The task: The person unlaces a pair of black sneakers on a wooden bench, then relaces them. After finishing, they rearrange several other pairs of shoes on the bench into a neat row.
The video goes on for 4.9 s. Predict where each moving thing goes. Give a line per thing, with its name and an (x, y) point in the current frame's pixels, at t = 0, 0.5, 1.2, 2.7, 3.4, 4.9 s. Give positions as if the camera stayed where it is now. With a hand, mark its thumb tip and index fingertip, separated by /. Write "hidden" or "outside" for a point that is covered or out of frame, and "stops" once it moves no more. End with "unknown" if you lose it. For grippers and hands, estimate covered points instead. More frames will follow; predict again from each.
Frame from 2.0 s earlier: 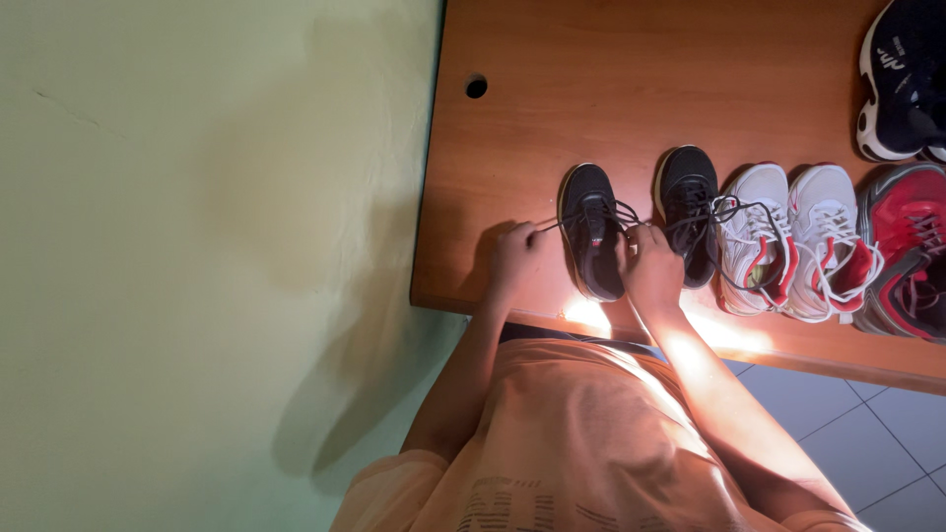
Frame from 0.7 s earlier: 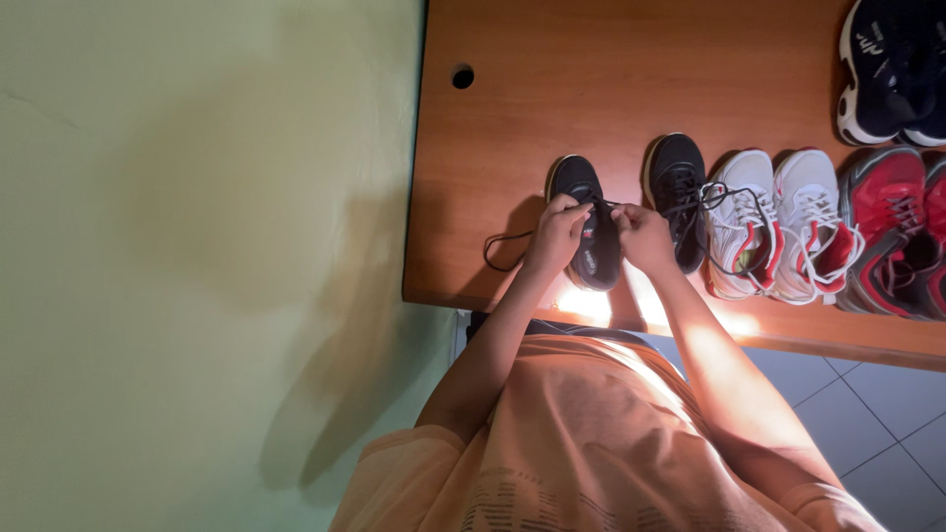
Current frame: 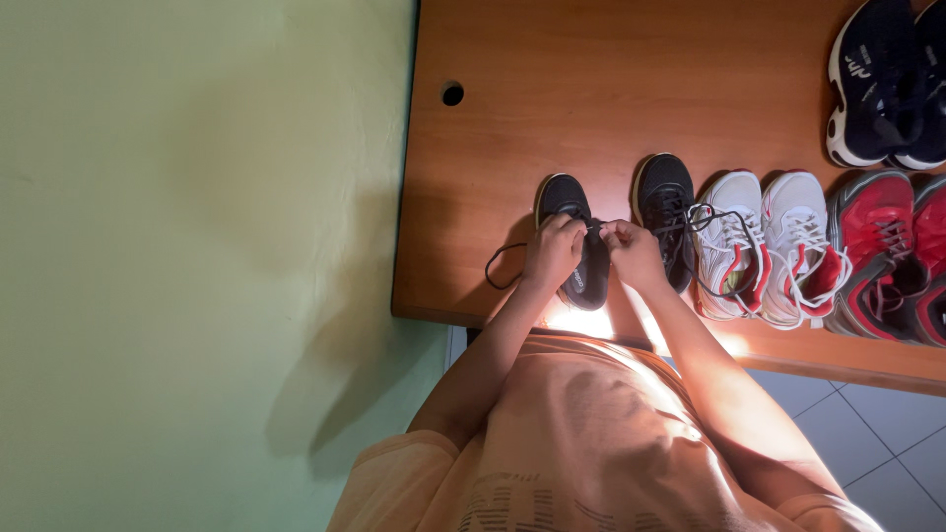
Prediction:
black sneaker: (573, 241) (576, 241) (587, 243) (553, 258) (533, 240) (539, 261)
black shoelace: (587, 225) (589, 223) (613, 232) (607, 247) (573, 260) (574, 251)
left hand: (581, 232)/(581, 231) (590, 230)/(589, 228) (574, 244)/(563, 255) (589, 245)/(577, 244) (576, 290)/(576, 275) (535, 257)/(539, 271)
right hand: (605, 233)/(603, 231) (603, 228)/(599, 230) (697, 241)/(688, 249) (635, 286)/(637, 282) (740, 222)/(727, 195) (677, 229)/(671, 229)

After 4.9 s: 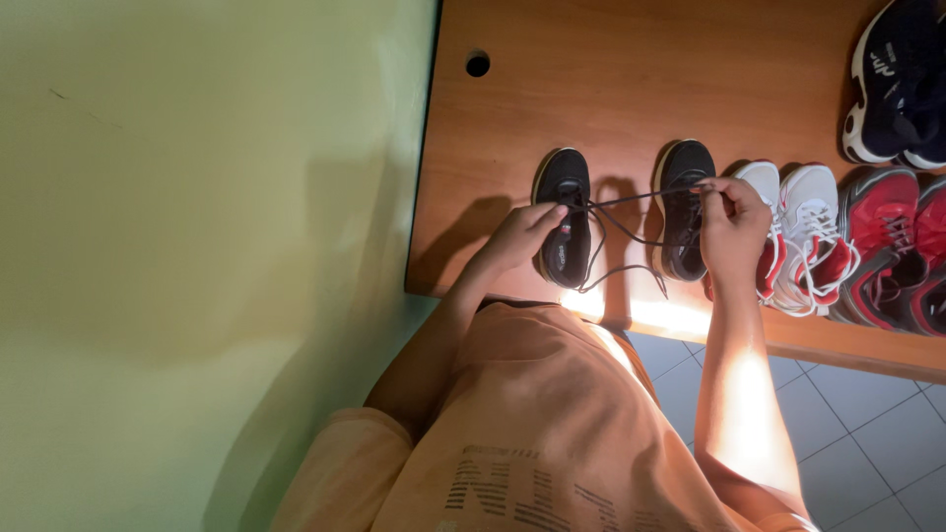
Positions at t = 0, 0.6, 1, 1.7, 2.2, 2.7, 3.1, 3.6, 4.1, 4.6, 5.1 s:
black sneaker: (563, 217) (567, 220) (564, 218) (570, 220) (563, 220) (561, 220) (561, 213) (561, 211) (568, 203) (569, 199) (562, 197)
black shoelace: (599, 210) (587, 212) (575, 211) (574, 210) (569, 207) (562, 212) (573, 204) (554, 200) (557, 199) (576, 188) (574, 190)
left hand: (561, 212)/(561, 229) (579, 221)/(564, 222) (573, 215)/(557, 206) (563, 217)/(562, 207) (542, 200)/(542, 201) (510, 196)/(498, 201) (550, 213)/(540, 217) (440, 214)/(430, 229) (454, 238)/(440, 239) (567, 206)/(574, 201) (578, 203)/(583, 197)
right hand: (707, 189)/(700, 191) (594, 221)/(599, 221) (573, 214)/(577, 210) (572, 215)/(576, 212) (576, 227)/(576, 207) (580, 230)/(596, 211) (582, 224)/(593, 225) (591, 216)/(607, 220) (597, 206)/(608, 211) (600, 206)/(603, 206) (598, 203)/(596, 199)

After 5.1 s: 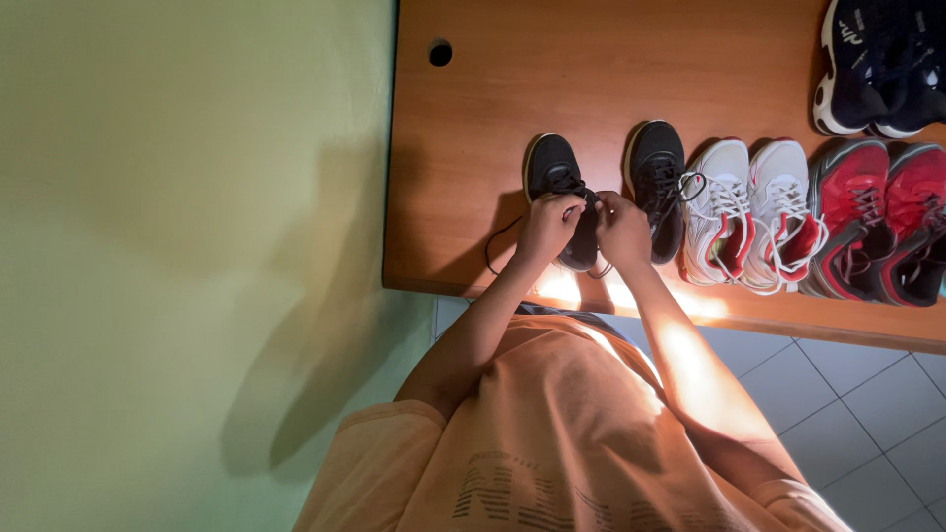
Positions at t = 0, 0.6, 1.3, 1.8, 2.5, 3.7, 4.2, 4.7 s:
black sneaker: (562, 202) (562, 210) (559, 208) (536, 208) (529, 203) (524, 193) (534, 201) (562, 200)
black shoelace: (573, 192) (576, 198) (577, 201) (578, 220) (548, 194) (556, 201) (580, 213) (613, 212)
left hand: (579, 207)/(583, 200) (577, 208)/(578, 201) (562, 220)/(552, 199) (531, 209)/(519, 218) (520, 205)/(508, 212) (595, 128)/(580, 146) (576, 222)/(576, 226) (549, 223)/(543, 213)
right hand: (599, 204)/(596, 198) (593, 215)/(595, 209) (606, 206)/(609, 203) (732, 238)/(730, 235) (568, 212)/(567, 206) (580, 241)/(581, 231) (621, 142)/(594, 156) (641, 197)/(631, 194)

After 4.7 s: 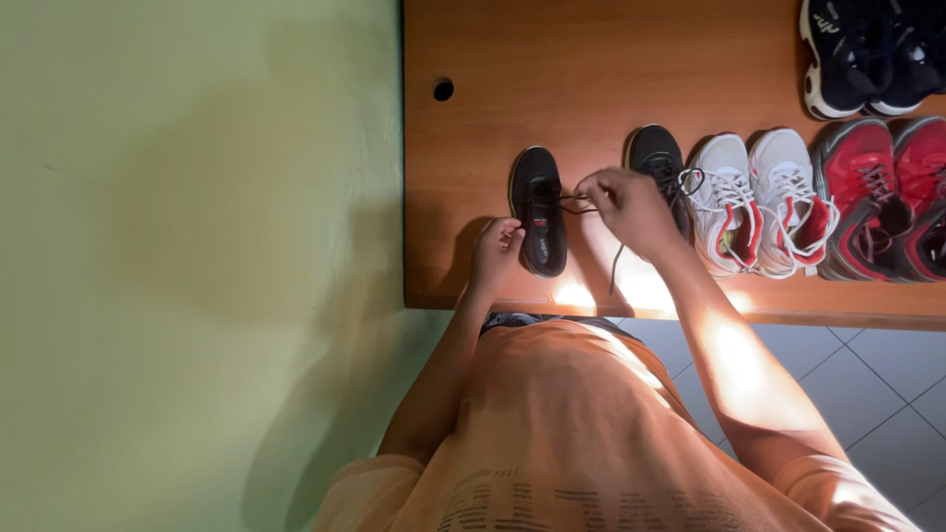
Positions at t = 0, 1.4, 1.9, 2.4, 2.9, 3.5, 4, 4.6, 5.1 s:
black sneaker: (538, 211) (567, 224) (563, 228) (553, 236) (567, 229) (568, 227) (552, 223) (552, 223) (565, 217)
black shoelace: (569, 204) (580, 215) (569, 217) (553, 231) (577, 220) (569, 223) (560, 225) (557, 216) (575, 207)
left hand: (523, 229)/(518, 221) (554, 230)/(551, 219) (540, 222)/(537, 225) (456, 231)/(450, 252) (548, 232)/(544, 243) (516, 250)/(522, 255) (524, 222)/(531, 227) (535, 238)/(528, 223) (553, 229)/(552, 241)
right hand: (591, 186)/(583, 187) (569, 228)/(569, 224) (567, 237)/(563, 222) (574, 242)/(588, 217) (590, 245)/(603, 246) (591, 235)/(610, 234) (579, 246)/(575, 262) (570, 261)/(571, 253) (589, 231)/(601, 224)

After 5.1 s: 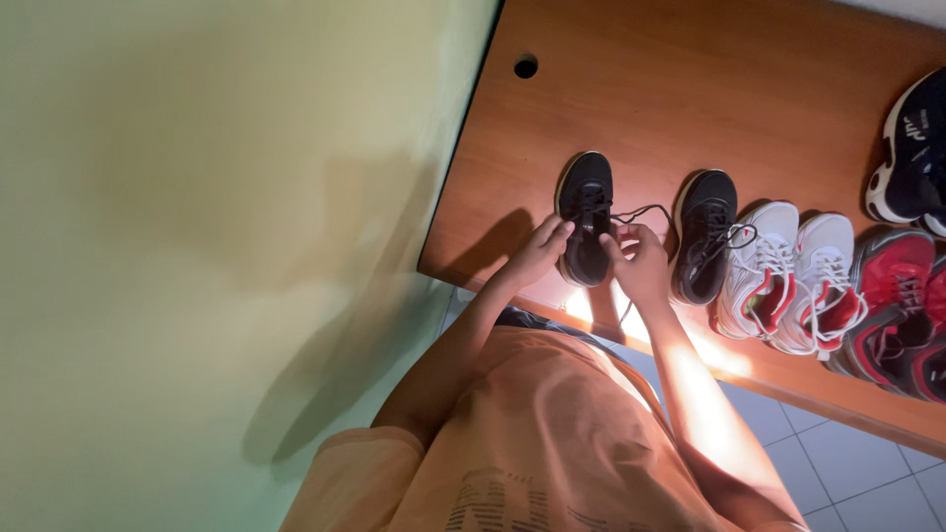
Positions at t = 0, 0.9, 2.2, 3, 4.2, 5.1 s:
black sneaker: (585, 219) (579, 207) (577, 202) (568, 212) (549, 222) (549, 222)
black shoelace: (599, 211) (600, 203) (597, 199) (602, 214) (606, 230) (573, 233)
left hand: (571, 227)/(566, 239) (595, 218)/(591, 218) (601, 217)/(590, 217) (558, 244)/(548, 212) (609, 233)/(619, 226) (557, 193)/(571, 212)
right hand: (607, 239)/(619, 235) (616, 222)/(606, 222) (608, 218)/(608, 205) (704, 205)/(702, 207) (631, 223)/(607, 226) (586, 254)/(592, 263)

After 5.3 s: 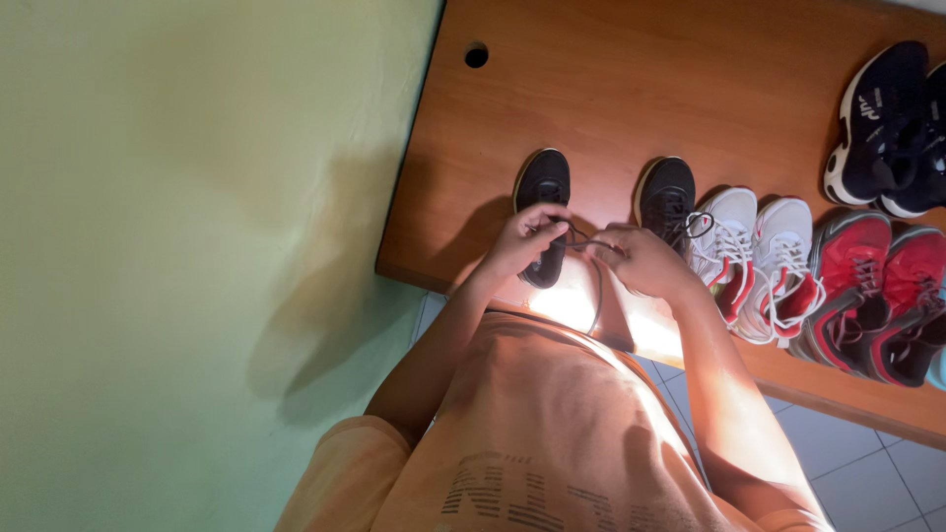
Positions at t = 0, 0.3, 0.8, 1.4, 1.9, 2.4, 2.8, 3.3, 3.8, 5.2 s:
black sneaker: (542, 217) (542, 217) (547, 215) (547, 216) (552, 215) (543, 219) (541, 221) (540, 224) (552, 213) (538, 177)
black shoelace: (572, 232) (554, 219) (551, 206) (544, 216) (552, 208) (544, 211) (535, 224) (546, 221) (543, 215) (545, 181)
left hand: (559, 224)/(564, 221) (568, 234)/(558, 227) (544, 237)/(533, 218) (529, 231)/(531, 218) (535, 233)/(536, 219) (519, 221)/(518, 220) (436, 191)/(445, 210) (534, 242)/(525, 251) (475, 221)/(480, 234) (535, 229)/(538, 213)
right hand: (591, 248)/(595, 250) (562, 244)/(556, 227) (568, 223)/(561, 217) (550, 233)/(548, 228) (546, 229)/(554, 230) (549, 242)/(550, 222) (561, 242)/(575, 212) (557, 245)/(574, 231) (569, 232)/(588, 241) (553, 229)/(558, 215)

